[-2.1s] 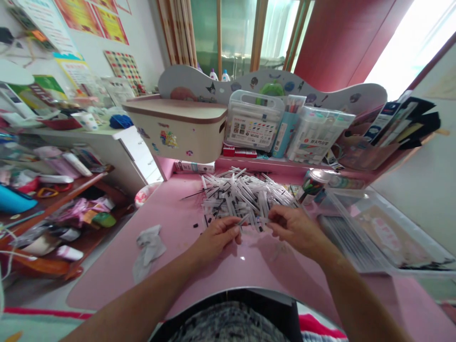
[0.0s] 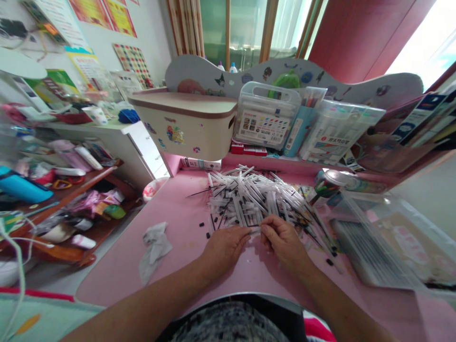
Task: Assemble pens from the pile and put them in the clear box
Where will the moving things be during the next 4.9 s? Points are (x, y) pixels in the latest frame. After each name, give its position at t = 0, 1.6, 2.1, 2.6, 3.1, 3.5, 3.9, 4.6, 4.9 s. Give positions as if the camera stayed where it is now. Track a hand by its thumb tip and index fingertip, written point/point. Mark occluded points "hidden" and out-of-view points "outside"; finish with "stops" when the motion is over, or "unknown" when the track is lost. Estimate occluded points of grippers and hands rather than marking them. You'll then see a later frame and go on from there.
clear pen barrel: hidden (289, 255) (289, 255) (289, 255) (289, 255) (289, 255) (266, 241) (247, 231) (243, 225)
left hand: (248, 236)/(254, 236) (243, 229)/(247, 215) (245, 232)/(250, 218) (244, 233)/(251, 221) (243, 232)/(250, 222) (243, 231)/(250, 222) (252, 244)/(257, 232) (241, 215)/(246, 224) (246, 220)/(246, 223)

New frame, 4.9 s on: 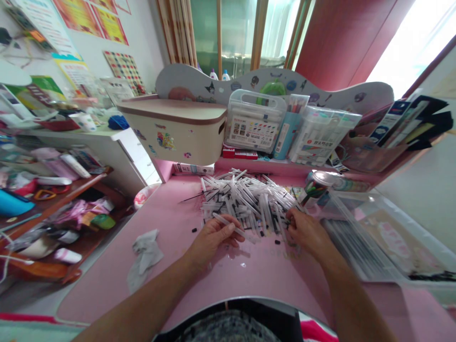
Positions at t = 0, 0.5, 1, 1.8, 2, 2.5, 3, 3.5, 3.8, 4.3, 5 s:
clear pen barrel: (234, 228) (230, 219) (229, 217) (228, 214) (230, 216) (232, 219) (225, 212) (230, 218) (234, 223) stops
thin black pen refill: (286, 226) (274, 224) (277, 213) (275, 215) (272, 216) (248, 222) hidden hidden hidden hidden hidden
left hand: (238, 223)/(238, 227) (225, 214)/(229, 215) (222, 213)/(227, 213) (219, 213)/(224, 211) (221, 214)/(226, 212) (222, 213)/(229, 212) (215, 210)/(220, 209) (226, 216)/(229, 214) (232, 220)/(234, 217) stops
right hand: (294, 226)/(287, 221) (281, 214)/(288, 199) (281, 210)/(292, 209) (280, 212)/(291, 210) (278, 212)/(288, 211) (258, 233)/(255, 209) (265, 231)/(261, 233) (262, 226)/(258, 222) (257, 228)/(260, 225) (259, 229)/(257, 232) (260, 233)/(256, 232)

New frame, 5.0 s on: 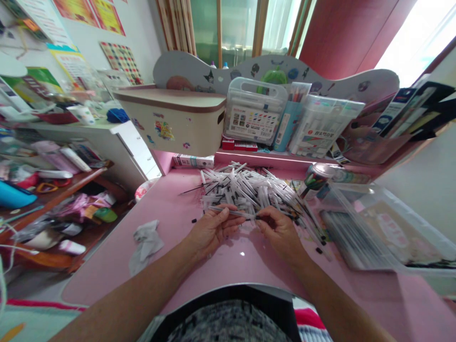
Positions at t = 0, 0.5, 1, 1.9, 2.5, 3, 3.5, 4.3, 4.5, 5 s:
clear pen barrel: (234, 213) (234, 213) (233, 214) (234, 215) (215, 221) (226, 224) (241, 226) (247, 229) (248, 228) (253, 222)
small black pen end plug: (255, 219) (257, 220) (257, 220) (257, 219) (215, 241) (217, 250) hidden hidden hidden hidden
clear pen cap: hidden hidden hidden hidden hidden (290, 223) (265, 214) (254, 223) (253, 224) (266, 215)
left hand: (230, 210)/(233, 209) (235, 213)/(236, 211) (235, 214)/(236, 212) (237, 215)/(238, 214) (218, 200)/(224, 207) (234, 215)/(241, 219) (246, 227)/(253, 231) unknown
right hand: (259, 222)/(255, 221) (257, 220)/(258, 218) (258, 218)/(260, 224) (257, 217)/(261, 228) (289, 204)/(287, 207) (296, 231)/(295, 233) (268, 207)/(268, 209) (255, 217)/(254, 224) (253, 217)/(254, 225) (257, 217)/(256, 218)

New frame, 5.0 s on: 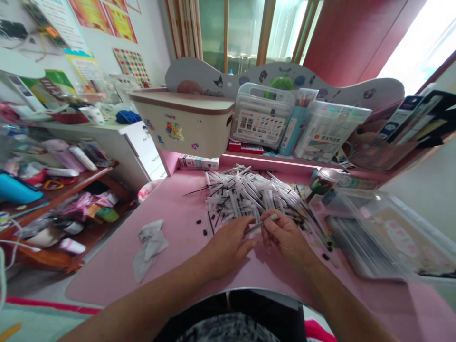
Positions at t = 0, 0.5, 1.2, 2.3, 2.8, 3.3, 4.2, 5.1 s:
clear pen barrel: (259, 224) (272, 220) (276, 234) (309, 228) hidden hidden hidden hidden
clear pen cap: (272, 218) (292, 210) (303, 236) hidden hidden hidden hidden hidden
crumpled white wipe: (150, 245) (150, 245) (150, 245) (219, 258) (256, 255) (233, 276) (154, 228) (154, 228)
left hand: (252, 240)/(258, 221) (210, 269)/(217, 259) (211, 254)/(222, 247) (225, 291)/(237, 268) (268, 293)/(270, 272) (230, 298)/(242, 293) (168, 252)/(175, 242) (199, 221)/(215, 221)
right hand: (263, 219)/(263, 220) (280, 210)/(279, 211) (292, 237)/(293, 234) (310, 244)/(300, 226) unknown

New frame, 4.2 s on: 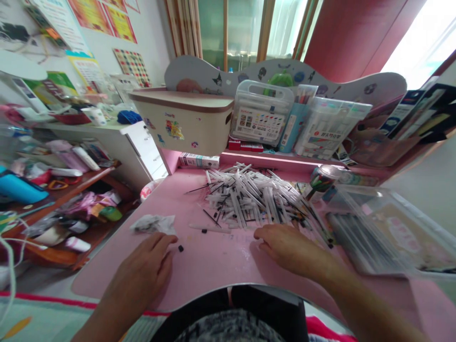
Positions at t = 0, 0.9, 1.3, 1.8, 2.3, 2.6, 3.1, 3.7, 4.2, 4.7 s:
clear pen barrel: (210, 228) (210, 228) (210, 228) hidden hidden hidden (242, 224) (253, 231) (249, 224) (249, 225)
thin black pen refill: (212, 219) (212, 219) (216, 219) (244, 222) (258, 216) (260, 220) (269, 219) (268, 219) hidden hidden
left hand: (170, 249)/(177, 239) (200, 219)/(215, 218) (207, 216)/(214, 218) (231, 222)/(237, 220) (220, 228)/(222, 233) (227, 225)/(234, 225) (241, 228)/(246, 226) (255, 235)/(258, 234) (251, 226)/(249, 219) (198, 227)/(208, 227)
right hand: (266, 242)/(259, 246) (240, 237)/(242, 244) (242, 237)/(239, 238) (249, 228)/(240, 221) (262, 218)/(259, 219) (263, 221)/(263, 220) (275, 218)/(274, 218) (264, 219)/(254, 213) (249, 244)/(247, 230) (248, 238)/(250, 239)

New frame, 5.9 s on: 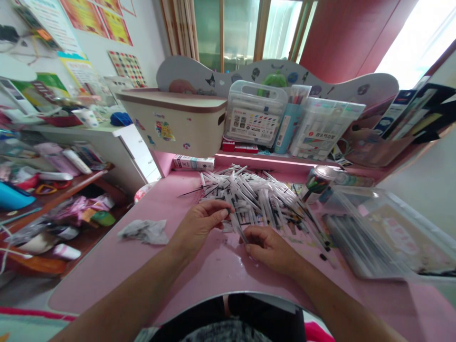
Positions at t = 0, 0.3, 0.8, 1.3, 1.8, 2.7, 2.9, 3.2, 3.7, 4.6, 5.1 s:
clear pen barrel: (239, 226) (238, 227) (241, 233) (234, 245) (242, 229) (243, 227) (243, 226) (243, 227) (246, 229) (228, 221) (234, 217)
small black pen end plug: (230, 211) (229, 214) (242, 218) (256, 223) (252, 227) (251, 227) (251, 227) (252, 227) (253, 228) hidden hidden
left hand: (229, 212)/(231, 208) (229, 215)/(232, 211) (241, 227)/(242, 209) (248, 236)/(250, 243) (238, 239)/(246, 238) (236, 231)/(240, 231) (235, 231)/(240, 230) (235, 230)/(239, 230) (236, 231)/(241, 230) (228, 210)/(224, 212) (224, 212)/(226, 210)
right hand: (248, 251)/(242, 252) (249, 250)/(243, 252) (244, 249)/(238, 251) (257, 225)/(252, 215) (254, 227)/(253, 229) (254, 229)/(253, 231) (253, 228)/(253, 233) (253, 228)/(256, 237) (256, 224)/(259, 235) unknown

